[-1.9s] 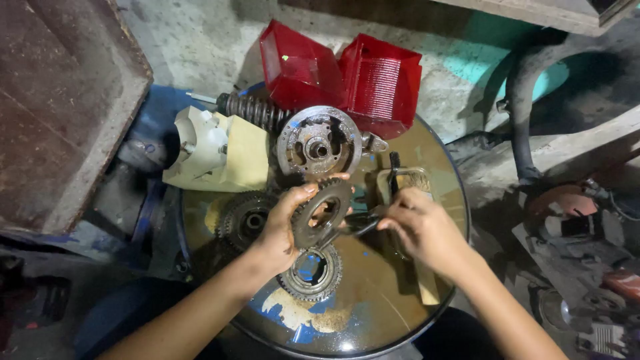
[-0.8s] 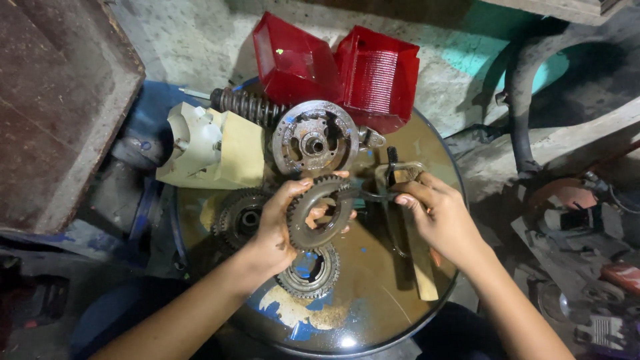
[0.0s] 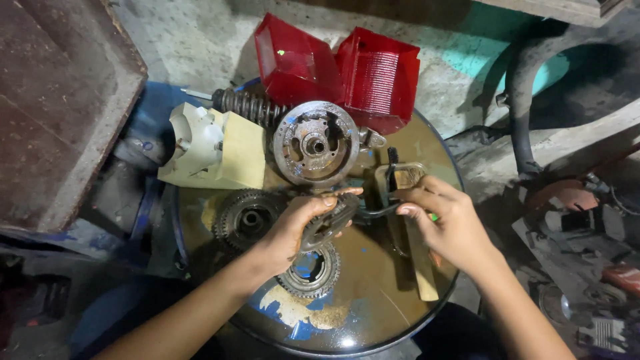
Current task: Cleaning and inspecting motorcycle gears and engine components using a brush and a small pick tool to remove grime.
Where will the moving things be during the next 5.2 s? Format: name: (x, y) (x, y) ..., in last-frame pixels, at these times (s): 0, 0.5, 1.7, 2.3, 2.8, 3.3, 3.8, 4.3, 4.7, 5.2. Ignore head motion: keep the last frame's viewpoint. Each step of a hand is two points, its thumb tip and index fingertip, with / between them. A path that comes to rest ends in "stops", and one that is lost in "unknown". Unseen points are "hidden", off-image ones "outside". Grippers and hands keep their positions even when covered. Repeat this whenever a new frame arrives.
dark toothed ring gear: (329, 222) (329, 226) (313, 201) (315, 203) (318, 207) (314, 204) (313, 205) (315, 207) (319, 204) (312, 193)
small black wire brush: (386, 210) (380, 224) (365, 221) (367, 221) (356, 231) (370, 215) (371, 215) (358, 232) (348, 240) (346, 239)
left hand: (335, 201)/(353, 194) (346, 205)/(364, 193) (308, 178)/(339, 167) (310, 185)/(339, 169) (312, 187)/(342, 176) (306, 182)/(340, 167) (308, 184)/(338, 170) (310, 187)/(340, 173) (309, 178)/(343, 165) (293, 163)/(320, 160)
right hand: (396, 206)/(399, 204) (396, 221)/(396, 210) (376, 223)/(376, 217) (373, 222)/(377, 215) (363, 228)/(369, 223) (381, 214)/(385, 209) (384, 213)/(388, 207) (365, 234)/(367, 229) (355, 240)/(357, 240) (349, 238)/(347, 252)

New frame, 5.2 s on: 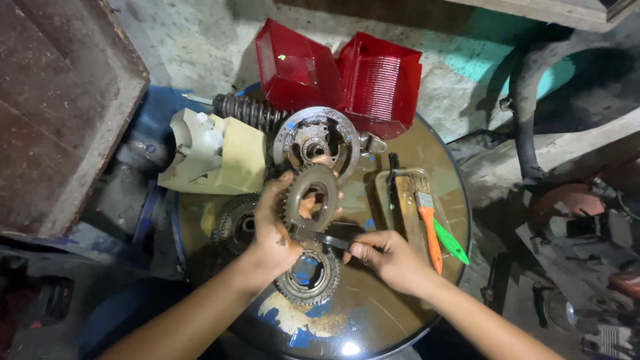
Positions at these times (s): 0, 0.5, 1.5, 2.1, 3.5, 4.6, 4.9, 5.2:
dark toothed ring gear: (311, 201) (304, 202) (302, 195) (312, 203) (323, 221) (320, 223) (318, 224) (317, 219)
small black wire brush: (345, 246) (343, 247) (326, 257) (355, 209) (373, 220) (376, 216) (370, 219) (367, 221)
left hand: (292, 171)/(320, 167) (274, 176)/(314, 169) (286, 172)/(307, 149) (287, 159)/(331, 163) (340, 198)/(354, 194) (340, 201)/(356, 196) (334, 201)/(350, 196) (329, 196)/(347, 190)
right hand: (348, 245)/(347, 259) (349, 251)/(347, 268) (325, 265)/(330, 287) (358, 214)/(368, 227) (391, 222)/(393, 213) (390, 216)/(391, 216) (381, 218)/(382, 219) (376, 221)/(375, 224)

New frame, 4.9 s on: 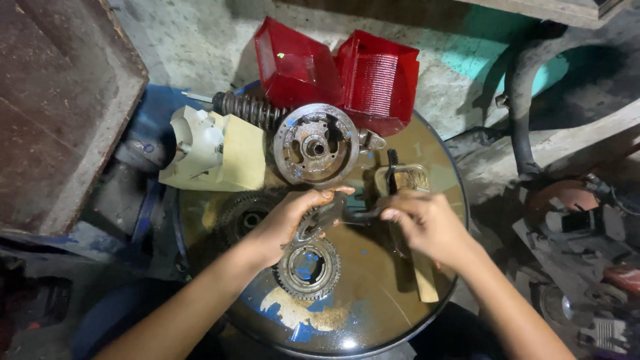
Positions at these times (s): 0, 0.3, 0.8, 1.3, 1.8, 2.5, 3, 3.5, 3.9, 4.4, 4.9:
dark toothed ring gear: (319, 219) (317, 214) (315, 218) (316, 226) (316, 212) (312, 201) (304, 196) (289, 189) stops
small black wire brush: (370, 214) (367, 215) (373, 207) (360, 223) (366, 211) (361, 207) (362, 209) (353, 209) (342, 236) (347, 233) (355, 218)
left hand: (335, 196)/(350, 191) (329, 190)/(346, 186) (327, 194)/(347, 192) (326, 204)/(345, 202) (330, 184)/(351, 185) (312, 169)/(334, 165) (307, 168)/(323, 158) (272, 153)/(304, 147) (259, 155)/(307, 140) (248, 151)/(304, 141) (259, 150)/(293, 139)
right hand: (381, 212)/(382, 214) (375, 215)/(374, 218) (381, 206)/(379, 206) (365, 225)/(367, 229) (372, 212)/(376, 224) (365, 210)/(377, 236) (365, 208)/(377, 234) (358, 212)/(363, 241) (350, 240)/(355, 263) (356, 237)/(365, 257) (368, 225)/(375, 249)

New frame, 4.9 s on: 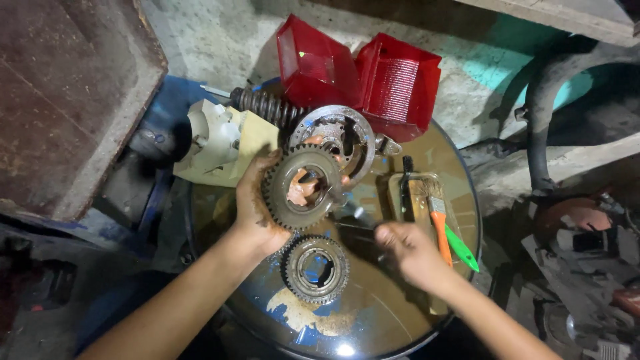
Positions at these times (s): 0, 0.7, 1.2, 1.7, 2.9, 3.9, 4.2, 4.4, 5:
dark toothed ring gear: (303, 188) (304, 190) (309, 195) (316, 200) (318, 205) (326, 227) (331, 234) (333, 232) (336, 242)
small black wire brush: (368, 222) (364, 231) (365, 238) (371, 233) (375, 235) (384, 229) (378, 234) stops
left hand: (280, 148)/(314, 139) (271, 148)/(325, 139) (289, 166)/(330, 151) (297, 174)/(339, 160) (302, 178)/(340, 165) (338, 198)/(358, 197) (345, 202)/(367, 203) (345, 201)/(367, 203) (359, 210)/(371, 215)
right hand: (381, 230)/(387, 255) (371, 239)/(384, 262) (372, 246)/(379, 268) (376, 239)/(396, 260) (380, 243)/(388, 259) (398, 231)/(405, 233) (392, 234)/(396, 232) (390, 232)/(399, 230) (384, 232)/(383, 225)

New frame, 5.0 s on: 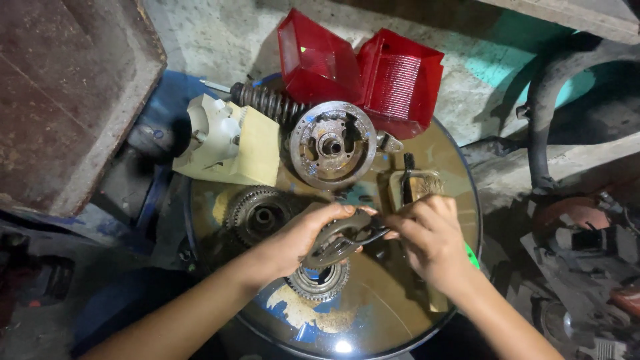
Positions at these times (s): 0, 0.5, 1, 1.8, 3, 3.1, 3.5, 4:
dark toothed ring gear: (337, 240) (334, 225) (328, 209) (319, 201) (315, 208) (315, 207) (312, 204) (281, 177)
small black wire brush: (378, 235) (383, 220) (356, 235) (360, 230) (356, 233) (354, 233) (368, 220) (358, 192)
left hand: (361, 208)/(373, 213) (342, 197)/(363, 193) (314, 179)/(352, 169) (306, 170)/(330, 162) (300, 178)/(330, 165) (297, 176)/(332, 162) (299, 176)/(326, 159) (258, 144)/(286, 129)
right hand: (385, 230)/(384, 224) (393, 216)/(396, 211) (366, 238)/(368, 249) (365, 227)/(376, 253) (362, 236)/(366, 254) (359, 236)/(364, 253) (377, 223)/(376, 229) (368, 213)/(367, 199)

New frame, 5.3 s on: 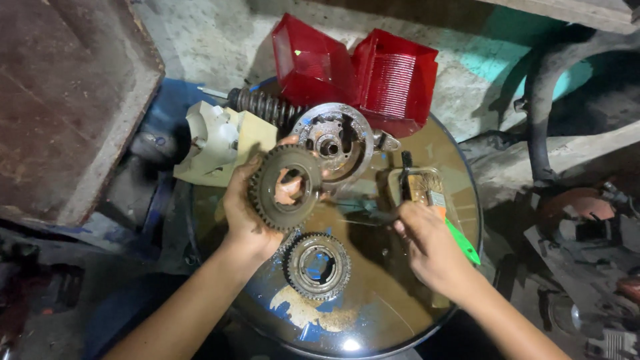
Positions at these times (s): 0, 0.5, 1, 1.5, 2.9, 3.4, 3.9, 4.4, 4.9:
dark toothed ring gear: (287, 187) (310, 201) (318, 211) (328, 218) (302, 218) (321, 215) (324, 205) (322, 217) (320, 214)
small black wire brush: (384, 216) (373, 225) (373, 236) (387, 234) (369, 230) (388, 225) (384, 229) (380, 244) (389, 234)
left hand: (257, 158)/(294, 136) (288, 174)/(330, 160) (300, 186)/(341, 170) (311, 192)/(352, 178) (281, 187)/(326, 177) (302, 184)/(345, 174) (303, 179)/(344, 165) (302, 192)/(339, 179) (295, 189)/(336, 174)
right hand: (396, 224)/(395, 227) (381, 226)/(392, 231) (383, 234)/(388, 231) (400, 234)/(413, 238) (386, 237)/(393, 237) (404, 235)/(400, 221) (396, 235)/(405, 242) (384, 248)/(383, 242) (399, 240)/(407, 253)

